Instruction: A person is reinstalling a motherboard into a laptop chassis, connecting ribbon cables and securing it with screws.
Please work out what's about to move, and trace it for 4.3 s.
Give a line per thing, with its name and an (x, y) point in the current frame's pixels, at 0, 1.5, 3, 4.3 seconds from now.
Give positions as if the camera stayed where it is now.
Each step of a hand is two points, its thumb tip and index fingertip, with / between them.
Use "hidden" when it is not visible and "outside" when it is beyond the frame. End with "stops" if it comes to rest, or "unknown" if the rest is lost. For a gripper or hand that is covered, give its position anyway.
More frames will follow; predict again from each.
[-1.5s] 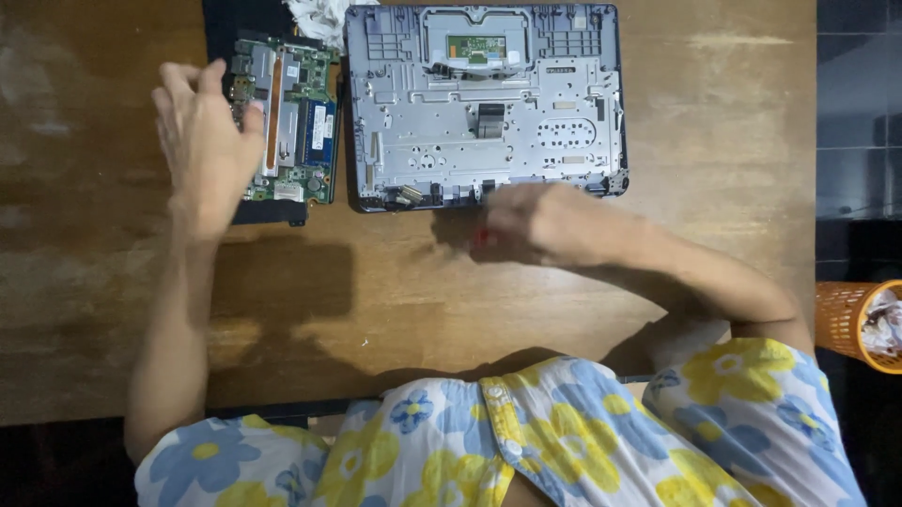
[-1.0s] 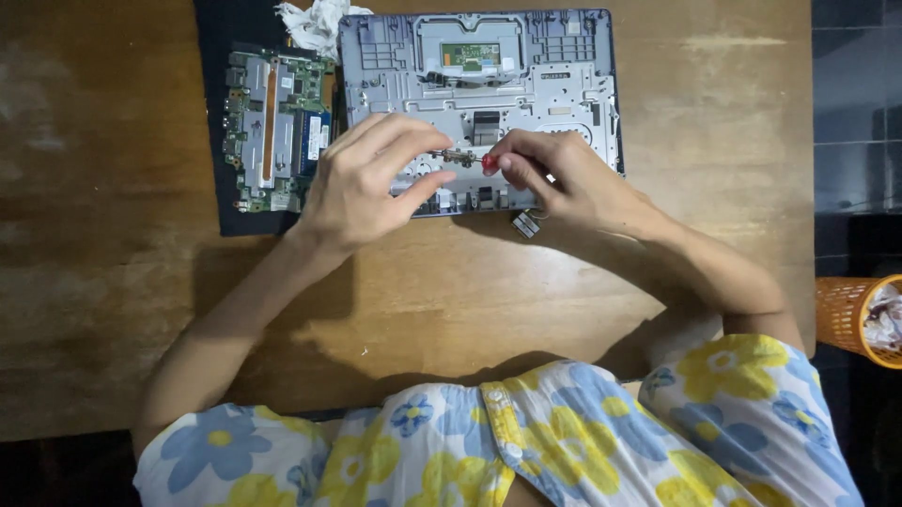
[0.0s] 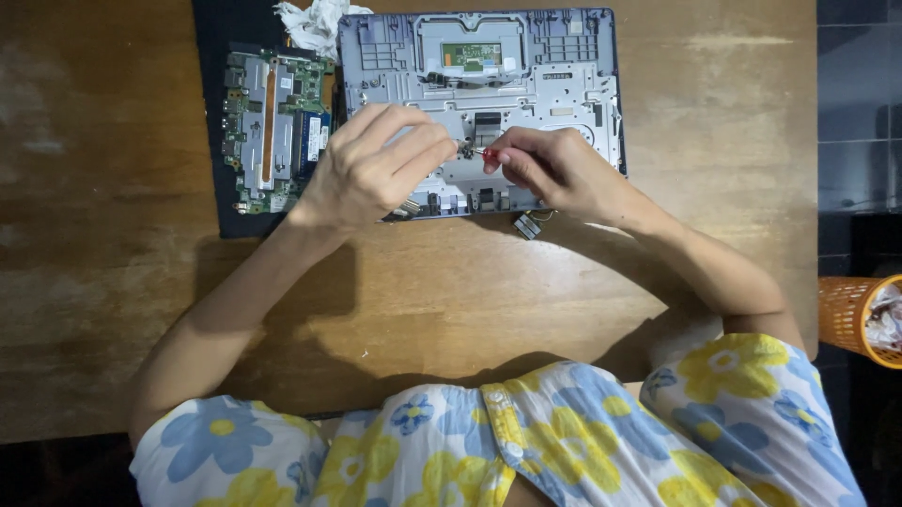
red-handled screwdriver: (486, 155) (502, 121) (516, 26) (469, 66)
left hand: (446, 144)/(446, 151) (428, 100)/(437, 98) (444, 80)/(442, 66) (436, 86)/(428, 57)
right hand: (499, 158)/(487, 174) (520, 125)/(505, 114) (504, 71)/(520, 41) (473, 60)/(482, 55)

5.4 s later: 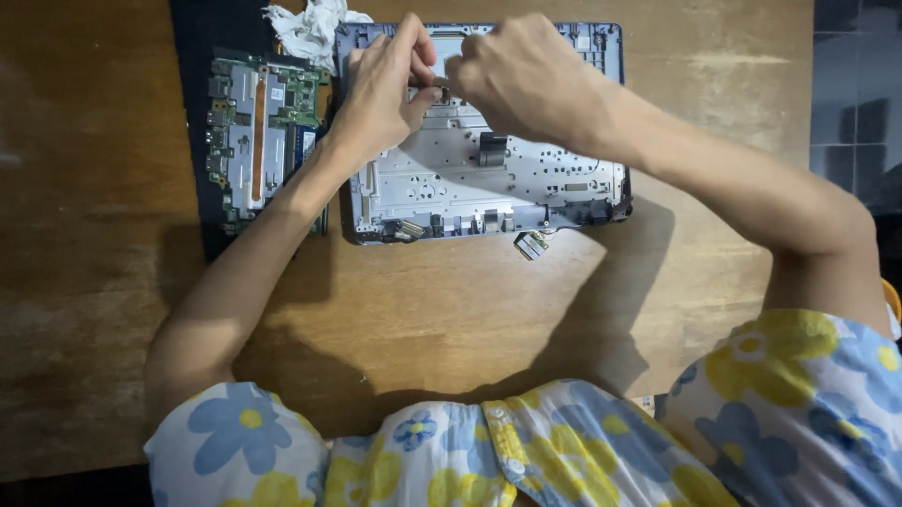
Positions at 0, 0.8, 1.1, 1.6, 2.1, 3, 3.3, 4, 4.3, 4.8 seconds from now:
red-handled screwdriver: (451, 86) (447, 79) (447, 77) (446, 75) hidden hidden hidden (453, 79) (454, 80) (428, 50)
left hand: (426, 97)/(430, 63) (433, 89)/(425, 78) (427, 84)/(427, 89) (447, 93)/(440, 62) (466, 73)/(450, 59) (461, 76)/(451, 63) (465, 80)/(454, 56) (421, 69)/(435, 22) (280, 97)/(267, 50) (317, 168)/(231, 84)
right hand: (490, 54)/(498, 86) (454, 44)/(455, 46) (467, 53)/(479, 66) (466, 54)/(468, 61) (449, 68)/(458, 51) (449, 46)/(412, 50) (450, 68)/(433, 33) (444, 71)/(453, 32) (451, 73)/(506, 64) (443, 34)/(470, 30)

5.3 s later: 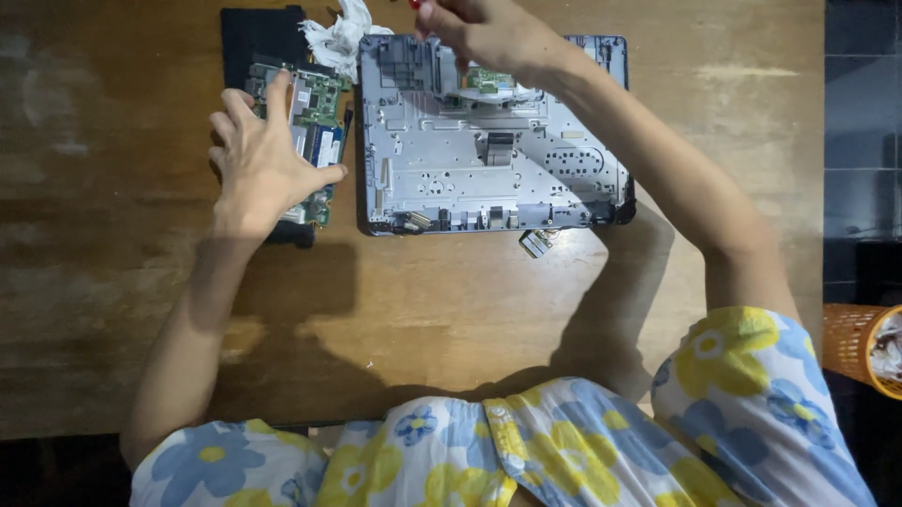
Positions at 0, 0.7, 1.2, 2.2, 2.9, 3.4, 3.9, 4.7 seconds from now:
red-handled screwdriver: (417, 4) (458, 53) (518, 68) (663, 41) (594, 153) (564, 141) (562, 117) (566, 96)
green laptop motherboard: (292, 146) (281, 143) (404, 147) (499, 95) (481, 206) (461, 206) (457, 184) (455, 166)
left hand: (343, 173)/(282, 78) (317, 167)/(268, 62) (392, 231)/(404, 91) (462, 132)/(477, 95) (437, 177)/(444, 157) (413, 174)/(417, 158) (415, 148)/(410, 142) (415, 120)/(415, 111)
right hand: (422, 17)/(418, 31) (467, 60)/(459, 81) (511, 90)/(510, 91) (619, 61)/(638, 72) (552, 192)/(590, 179) (528, 182)/(558, 175) (534, 164)/(563, 149) (533, 143)/(563, 129)

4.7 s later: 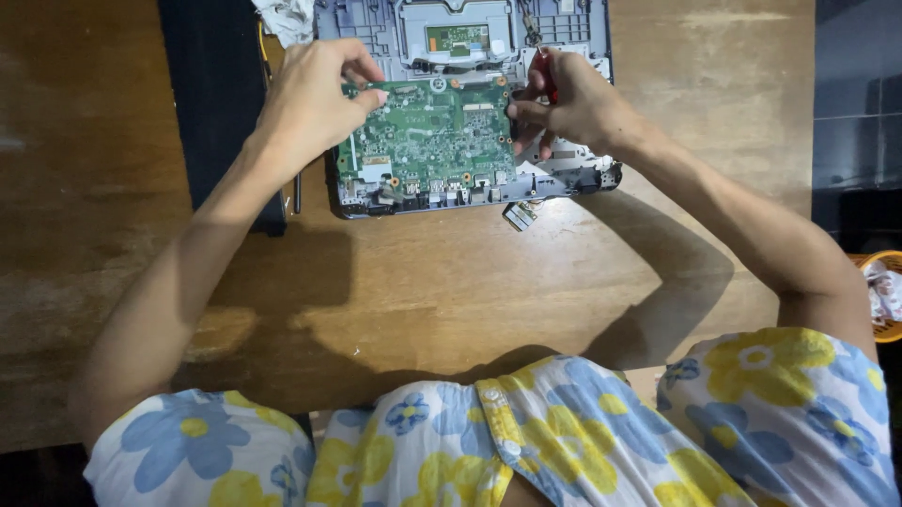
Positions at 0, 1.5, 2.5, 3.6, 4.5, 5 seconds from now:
red-handled screwdriver: (541, 59) (540, 70) (530, 71) (514, 107) (494, 141) (486, 154)
left hand: (381, 95)/(380, 85) (383, 113)/(385, 98) (384, 120)/(377, 99) (382, 183)/(406, 116) (452, 120)/(453, 121) (436, 143)/(445, 150)
right hand: (510, 113)/(540, 96) (508, 122)/(545, 106) (508, 146)/(528, 108) (494, 158)/(529, 131) (486, 159)/(500, 149) (487, 164)/(496, 155)

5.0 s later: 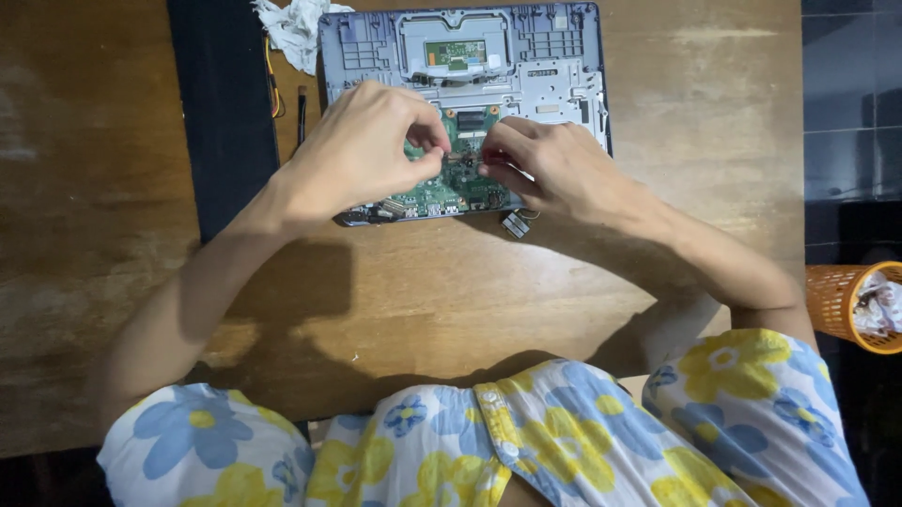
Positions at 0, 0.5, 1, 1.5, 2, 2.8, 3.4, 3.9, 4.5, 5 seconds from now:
red-handled screwdriver: (483, 161) (479, 162) (477, 153) (492, 140) (492, 127) (500, 115) (559, 86) (520, 91) (504, 100) (495, 105)
left hand: (434, 150)/(443, 156) (438, 149)/(442, 154) (444, 152)/(446, 152) (429, 115)/(439, 116) (431, 111)/(442, 113) (439, 101)/(446, 87) (502, 206)/(493, 131) (505, 226)/(493, 129) stops
right hand: (484, 170)/(493, 161) (480, 167)/(489, 158) (479, 156)/(480, 146) (488, 150)/(487, 137) (494, 139)/(486, 126) (497, 128)/(495, 117) (546, 92)/(558, 82) (518, 91)/(530, 85) (506, 102)/(539, 86) (494, 105)/(525, 73)

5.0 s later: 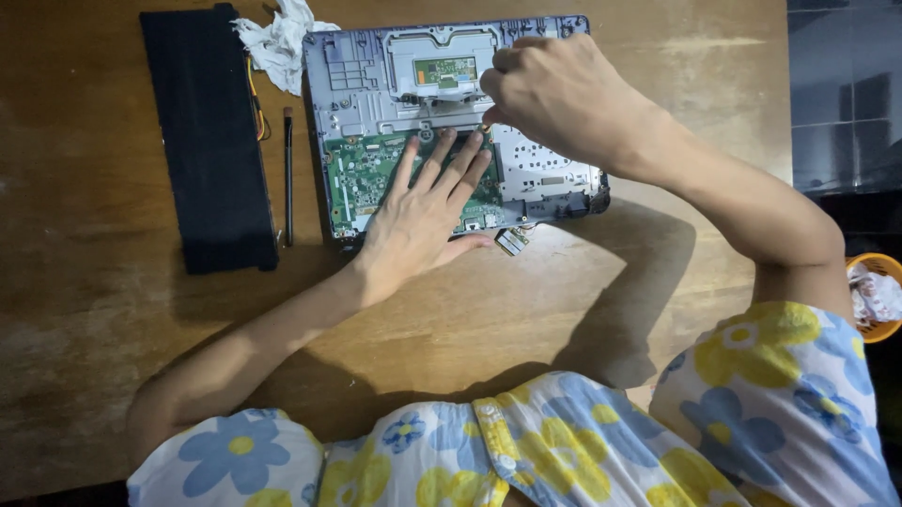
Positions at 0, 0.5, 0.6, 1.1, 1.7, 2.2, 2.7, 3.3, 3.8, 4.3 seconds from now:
right hand: (486, 124)/(517, 91) (482, 119)/(516, 87) (501, 91)/(508, 91) (508, 93)/(517, 96) (494, 114)/(513, 91) (494, 104)/(506, 101) (489, 122)/(529, 101) (500, 105)/(512, 103) (502, 104)/(515, 103) (490, 110)/(510, 94)

